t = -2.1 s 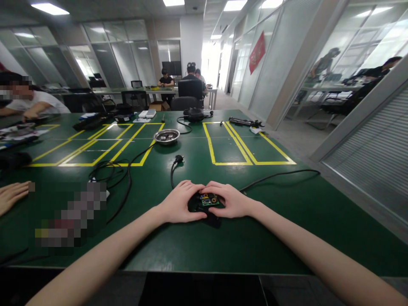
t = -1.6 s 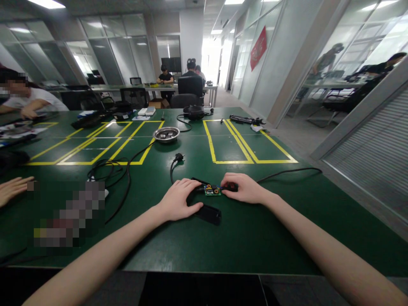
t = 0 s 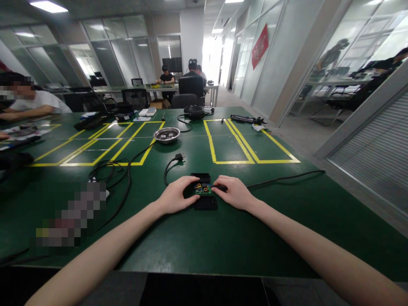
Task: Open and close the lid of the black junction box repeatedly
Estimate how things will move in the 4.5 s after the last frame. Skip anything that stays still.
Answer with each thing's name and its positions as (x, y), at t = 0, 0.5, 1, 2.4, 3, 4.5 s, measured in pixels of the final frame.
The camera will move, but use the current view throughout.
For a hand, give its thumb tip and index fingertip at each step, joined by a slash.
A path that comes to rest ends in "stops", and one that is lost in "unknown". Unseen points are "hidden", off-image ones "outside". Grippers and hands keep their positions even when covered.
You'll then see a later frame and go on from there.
black power cable with inline circuit board: (203, 190) (202, 189) (201, 189) (201, 188) (201, 196) (203, 200)
left hand: (197, 197)/(200, 181) (197, 196)/(202, 182) (188, 189)/(191, 190) (185, 178)/(176, 194) (184, 181)/(169, 194) (189, 189)/(183, 198)
right hand: (211, 189)/(213, 191) (212, 189)/(213, 191) (211, 190)/(213, 192) (221, 179)/(229, 192) (222, 186)/(235, 201) (215, 189)/(221, 198)

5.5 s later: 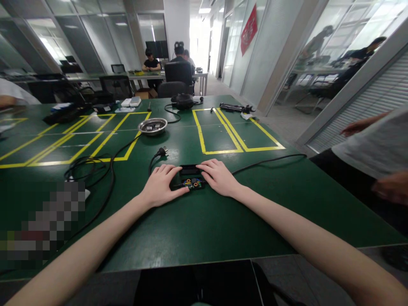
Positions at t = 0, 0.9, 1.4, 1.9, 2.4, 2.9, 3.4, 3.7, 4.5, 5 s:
black junction box lid: (189, 170) (191, 173) (191, 173) (192, 174) (192, 179) stops
left hand: (188, 187)/(182, 170) (187, 191)/(181, 177) (186, 192)/(183, 165) (187, 191)/(185, 169) (187, 192)/(184, 179) (188, 192)/(184, 183) (187, 192)/(184, 184) (187, 193)/(184, 184) (189, 192)/(186, 187) (189, 188)/(187, 182)
right hand: (202, 172)/(195, 168) (202, 176)/(196, 166) (202, 175)/(197, 168) (201, 176)/(197, 170) (201, 182)/(199, 180) (204, 188)/(202, 184) (200, 188)/(202, 184) (201, 188)/(200, 184) (202, 190)/(197, 183) (201, 190)/(194, 182)

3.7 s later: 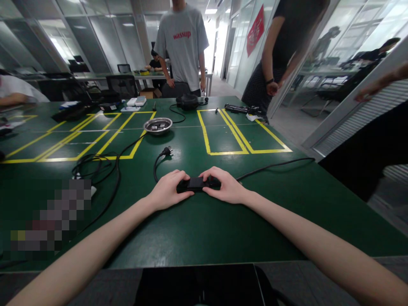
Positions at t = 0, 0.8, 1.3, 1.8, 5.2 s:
black power cable with inline circuit board: (196, 186) (196, 187) (197, 185) (197, 185) (275, 149)
black junction box base: (196, 190) (196, 190) (197, 188) (198, 188) (269, 154)
right hand: (205, 189)/(205, 184) (206, 190)/(202, 183) (205, 191)/(199, 183) (202, 188)/(198, 181) (268, 148)/(280, 140)

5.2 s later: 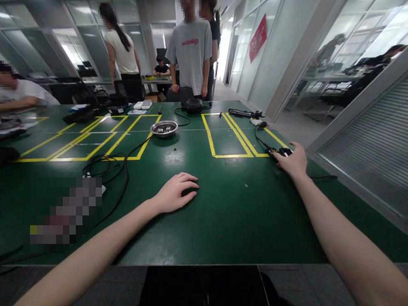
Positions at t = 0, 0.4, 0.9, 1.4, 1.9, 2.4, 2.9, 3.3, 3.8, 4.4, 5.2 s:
black power cable with inline circuit board: (280, 153) (279, 152) (280, 151) (251, 174) (205, 209) (208, 190) (205, 188) (206, 185) (203, 181) (203, 181) (208, 186)
black junction box base: (273, 157) (273, 156) (272, 157) (248, 183) (206, 230) (209, 210) (208, 201) (206, 195) (202, 191) (206, 190) (206, 190)
left hand: (196, 193)/(199, 191) (195, 193)/(198, 192) (195, 193)/(199, 192) (196, 193)/(199, 192) (205, 216)/(201, 201) (203, 207)/(205, 182) (200, 197)/(202, 177) (196, 188)/(197, 180) (194, 183)/(197, 182) stops

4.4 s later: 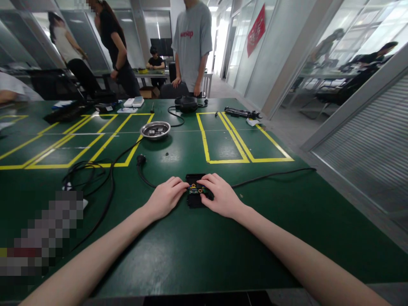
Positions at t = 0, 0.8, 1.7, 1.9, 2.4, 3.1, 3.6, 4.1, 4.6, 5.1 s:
black power cable with inline circuit board: (196, 190) (200, 196) (199, 198) (199, 199) (198, 197) (198, 197) (198, 197) stops
black junction box lid: (195, 178) (195, 178) (195, 178) (195, 178) (195, 178) (195, 178) (196, 183) (198, 184) (198, 187) (198, 192)
left hand: (185, 189)/(189, 188) (186, 193)/(189, 192) (184, 198)/(188, 197) (183, 198)/(189, 197) (183, 198)/(190, 194) (184, 202)/(188, 199) (187, 204)/(190, 189) (186, 204)/(186, 172) (186, 203)/(189, 182) (187, 204)/(190, 191)
right hand: (203, 194)/(196, 185) (215, 194)/(215, 196) (211, 198)/(211, 200) (212, 194)/(211, 200) (211, 193)/(210, 199) (209, 193)/(208, 191) (208, 191)/(202, 188) (209, 191)/(202, 179) (208, 191)/(201, 184) (208, 199)/(207, 197)

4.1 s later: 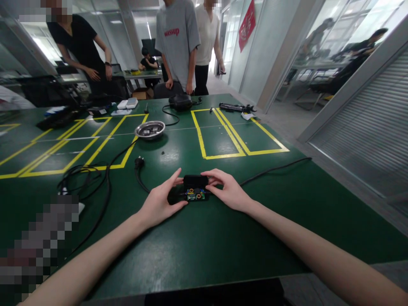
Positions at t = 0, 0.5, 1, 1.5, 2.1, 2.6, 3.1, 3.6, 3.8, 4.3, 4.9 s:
black junction box lid: (195, 181) (195, 184) (195, 189) (195, 189) (195, 190) (196, 194) (199, 197) (199, 200) (198, 200) (194, 199) (195, 198)
left hand: (184, 201)/(182, 170) (184, 201)/(186, 179) (185, 202)/(188, 189) (185, 202)/(189, 188) (186, 200)/(188, 191) (191, 201)/(191, 191) (195, 205)/(197, 193) (196, 206)/(198, 194) (195, 205)/(195, 196) (191, 193)/(196, 197) (197, 204)/(195, 197)
right hand: (207, 187)/(198, 176) (206, 187)/(198, 180) (205, 195)/(204, 193) (204, 195)/(205, 195) (204, 201)/(196, 191) (202, 200)/(195, 191) (198, 205)/(198, 195) (198, 207)/(197, 196) (198, 209)/(196, 195) (206, 202)/(194, 199) (199, 202)/(198, 196)

